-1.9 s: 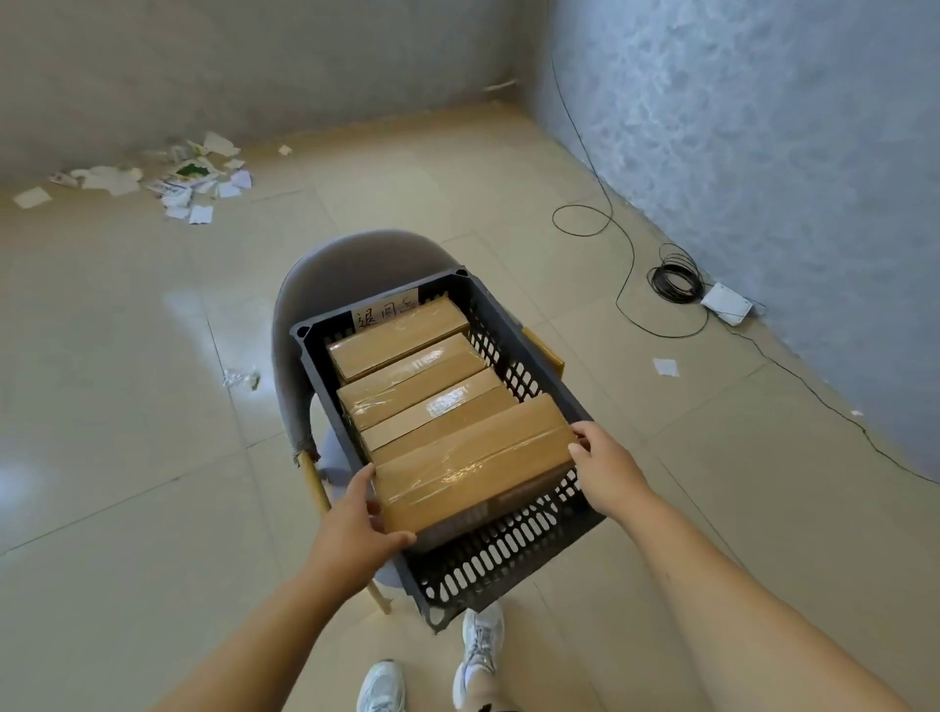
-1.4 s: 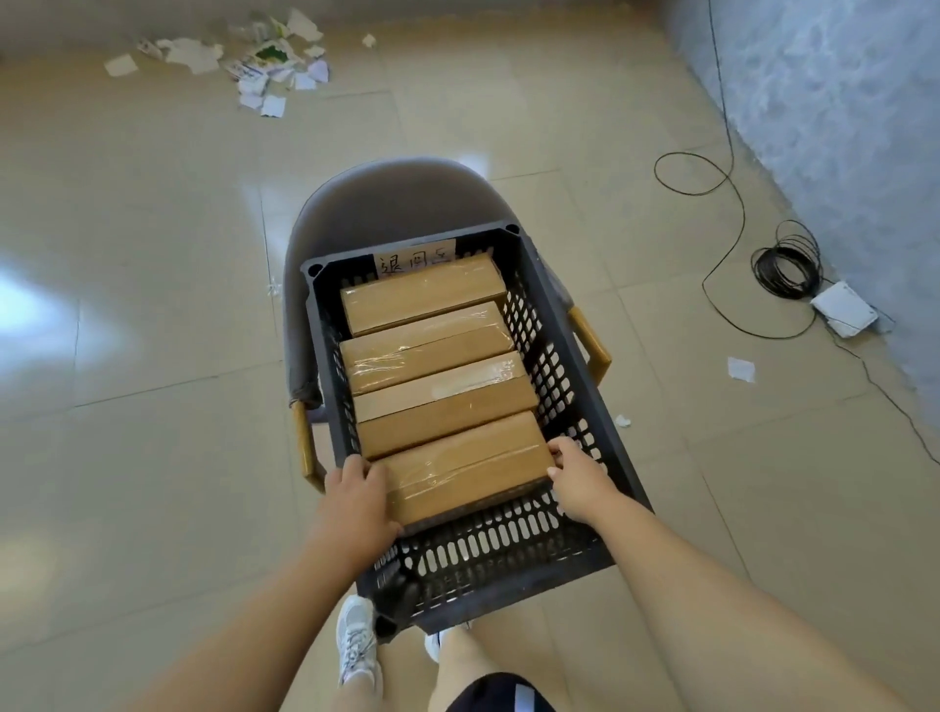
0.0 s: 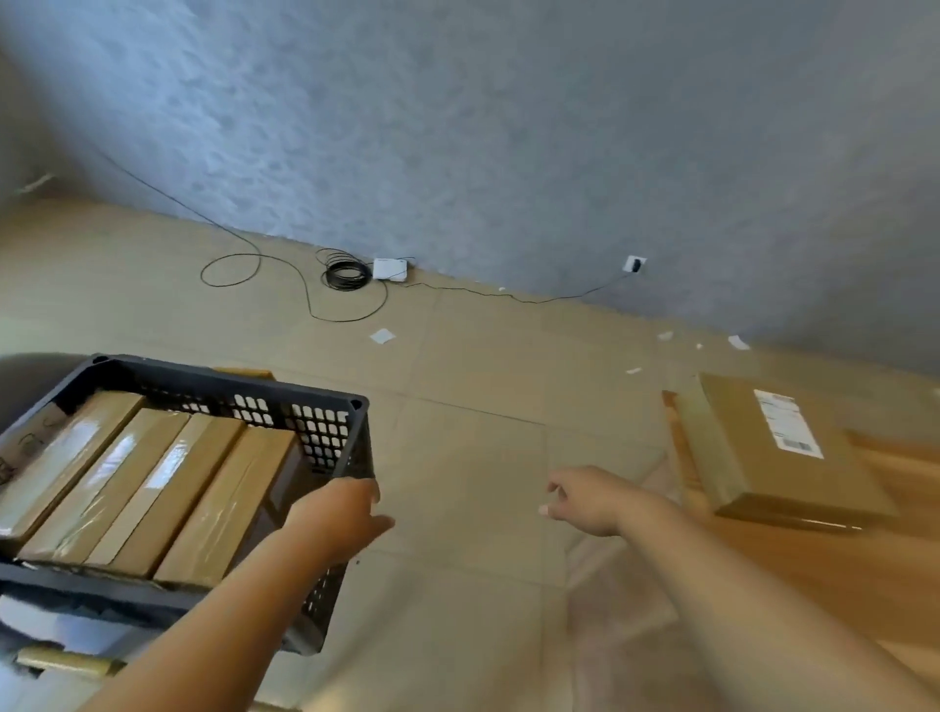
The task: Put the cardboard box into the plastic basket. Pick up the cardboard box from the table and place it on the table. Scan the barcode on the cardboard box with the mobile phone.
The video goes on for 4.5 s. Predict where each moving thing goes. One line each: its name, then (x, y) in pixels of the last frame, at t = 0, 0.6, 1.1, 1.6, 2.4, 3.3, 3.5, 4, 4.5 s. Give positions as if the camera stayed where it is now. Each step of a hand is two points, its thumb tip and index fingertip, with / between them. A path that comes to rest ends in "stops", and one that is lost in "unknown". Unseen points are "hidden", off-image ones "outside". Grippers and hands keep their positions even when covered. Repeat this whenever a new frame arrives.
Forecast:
square cardboard box with barcode label: (778, 451) (778, 451) (778, 451) (776, 461) outside outside stops
left hand: (396, 511)/(379, 490) (713, 594)/(686, 574) (770, 511)/(742, 492) (772, 485)/(745, 473) outside outside outside outside outside
right hand: (538, 507)/(546, 490) (886, 609)/(883, 597) (919, 554)/(929, 551) (883, 494)/(882, 486) outside outside outside outside outside

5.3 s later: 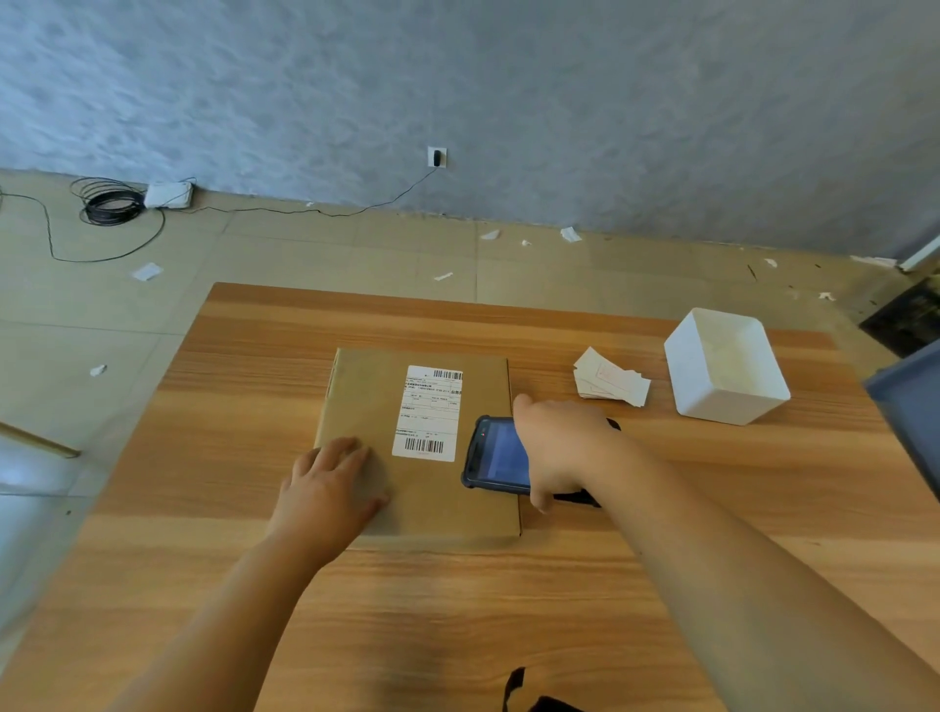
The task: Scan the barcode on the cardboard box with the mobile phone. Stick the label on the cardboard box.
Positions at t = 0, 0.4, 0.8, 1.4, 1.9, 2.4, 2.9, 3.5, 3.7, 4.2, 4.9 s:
black mobile phone: (532, 460) (582, 482) (676, 549) (686, 541) stops
white label with red print: hidden hidden hidden hidden (621, 384) (622, 381) (610, 385) (586, 416) (591, 418) (541, 433) (533, 428)
white label with red print: hidden hidden hidden hidden hidden hidden hidden (566, 491) (566, 491) (621, 510) (567, 499)
left hand: (388, 492)/(365, 440) (405, 470)/(394, 439) (506, 445)/(496, 425) (529, 395)/(514, 371) (516, 397)/(504, 364) (520, 392)/(505, 355) (548, 402)/(530, 379) (556, 447)/(568, 402) (552, 436)/(551, 413) (514, 427)/(519, 424) (510, 418)/(515, 413)
right hand: (542, 504)/(530, 429) (558, 513)/(594, 457) (642, 550)/(700, 529) (646, 424)/(679, 417) (631, 393)/(639, 396) (646, 387)/(651, 389) (625, 399)/(624, 391) (608, 416)/(603, 407) (611, 418)/(610, 412) (620, 499)/(636, 506) (581, 516)/(608, 491)

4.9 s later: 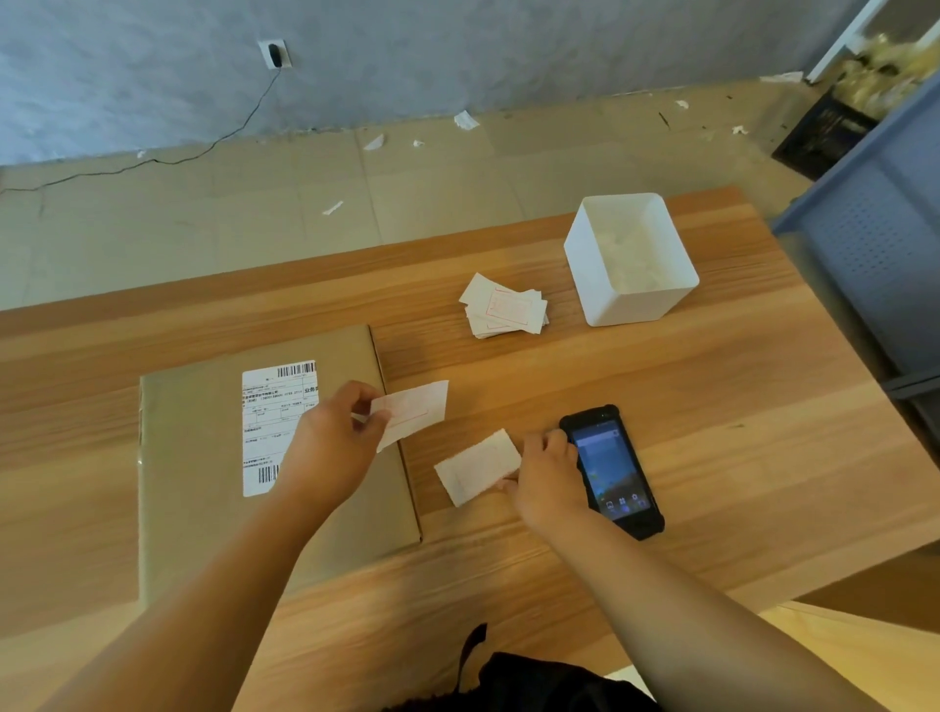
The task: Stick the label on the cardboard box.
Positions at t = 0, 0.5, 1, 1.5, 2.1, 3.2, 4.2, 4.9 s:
white label with red print: (410, 411) (409, 405) (399, 380) (398, 375) (396, 410) (347, 379) (311, 443) (294, 452)
white label with red print: (477, 467) (473, 472) (502, 321) (514, 311) stops
left hand: (379, 408)/(383, 400) (379, 403)/(381, 394) (365, 375)/(369, 368) (366, 370)/(368, 363) (347, 397)/(351, 397) (276, 407)/(296, 415) (294, 397)/(316, 395) (279, 404)/(296, 401)
right hand: (501, 474)/(525, 437) (486, 457)/(513, 429) (516, 336)/(519, 323) (530, 313)/(559, 295) (397, 407)/(402, 387) (368, 374)/(393, 321) (317, 387)/(275, 389) (307, 394)/(248, 391)

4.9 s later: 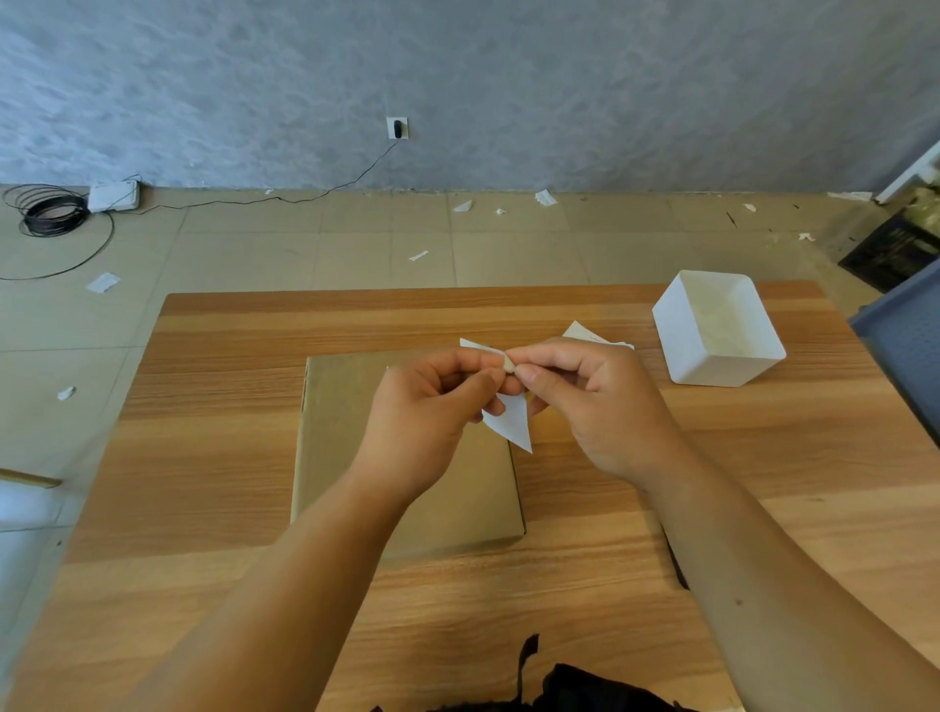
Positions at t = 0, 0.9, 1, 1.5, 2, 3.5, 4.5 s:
white label with red print: (504, 407) (509, 420) (513, 426) (588, 407) (663, 369) (696, 359) (459, 466)
translucent label backing paper: hidden hidden hidden (624, 376) (768, 376) hidden hidden
left hand: (493, 371)/(513, 369) (506, 373)/(515, 380) (510, 374)/(519, 385) (550, 387)/(568, 392) (623, 351)/(638, 356) (692, 353)/(712, 367) (416, 472)/(406, 493)
right hand: (515, 367)/(493, 352) (517, 363)/(493, 370) (526, 364)/(501, 381) (655, 365)/(631, 374) (833, 376)/(809, 377) (725, 375)/(711, 368) (501, 467)/(497, 449)

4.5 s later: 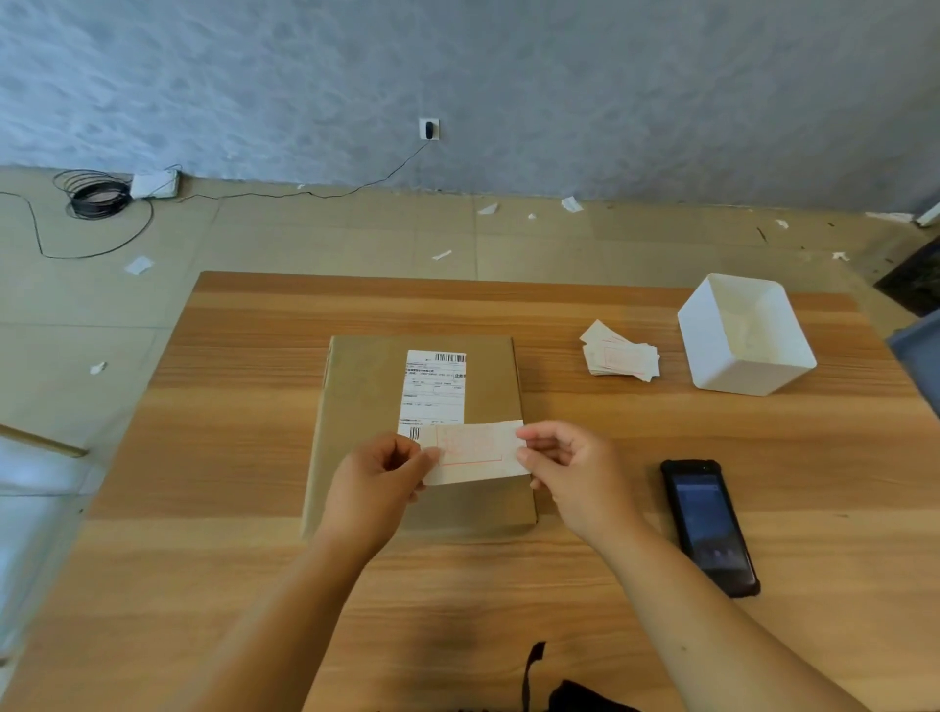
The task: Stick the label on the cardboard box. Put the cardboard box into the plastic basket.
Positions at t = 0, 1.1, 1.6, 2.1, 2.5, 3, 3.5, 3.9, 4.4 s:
square cardboard box with barcode label: (421, 433) (421, 433) (421, 433) (421, 433) (425, 438) (369, 468) outside outside outside
white label with red print: (474, 451) (482, 491) (482, 492) (485, 490) (485, 490) (469, 496) outside outside outside
left hand: (432, 450)/(421, 471) (445, 492)/(430, 493) (457, 514)/(449, 475) (384, 488)/(372, 462) (360, 455)/(306, 429) (253, 480)/(246, 488) unknown
right hand: (516, 452)/(514, 433) (513, 484)/(508, 467) (490, 496)/(490, 456) (547, 477)/(540, 457) (503, 430)/(504, 417) (420, 382)/(447, 372) outside outside outside

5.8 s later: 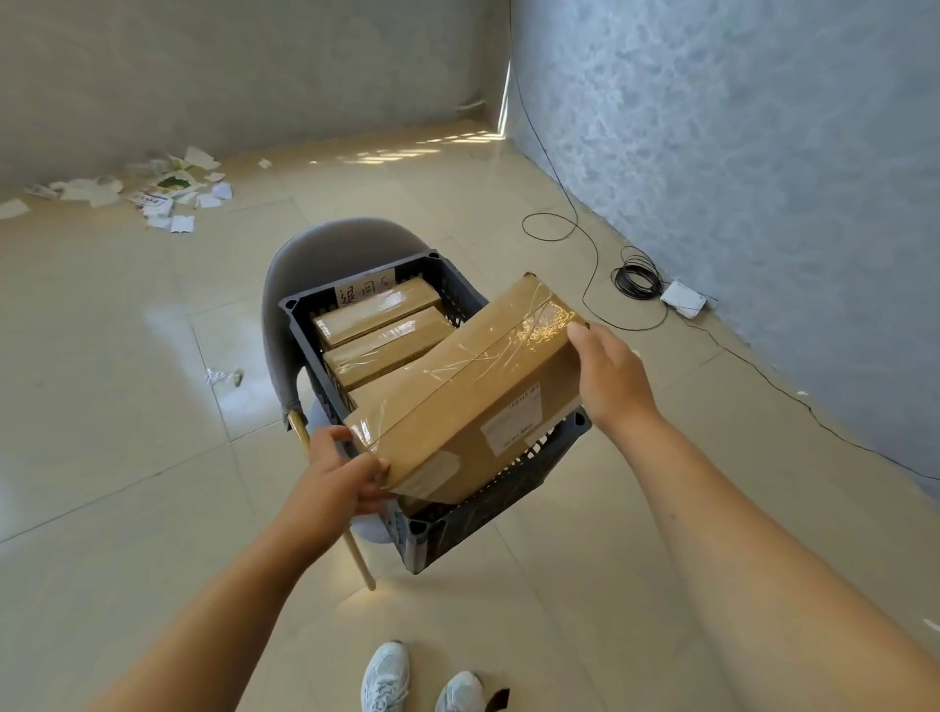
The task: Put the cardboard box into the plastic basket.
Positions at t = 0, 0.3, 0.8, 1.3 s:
square cardboard box with barcode label: (470, 396) (482, 365) (481, 358) (463, 418)
white label with red print: hidden (573, 393) (560, 375) hidden
left hand: (383, 458)/(362, 429) (388, 424)/(378, 404) (373, 382)/(380, 388) (400, 447)/(373, 416)
right hand: (579, 324)/(561, 353) (576, 269)/(573, 313) (523, 244)/(526, 288) (542, 368)/(531, 368)

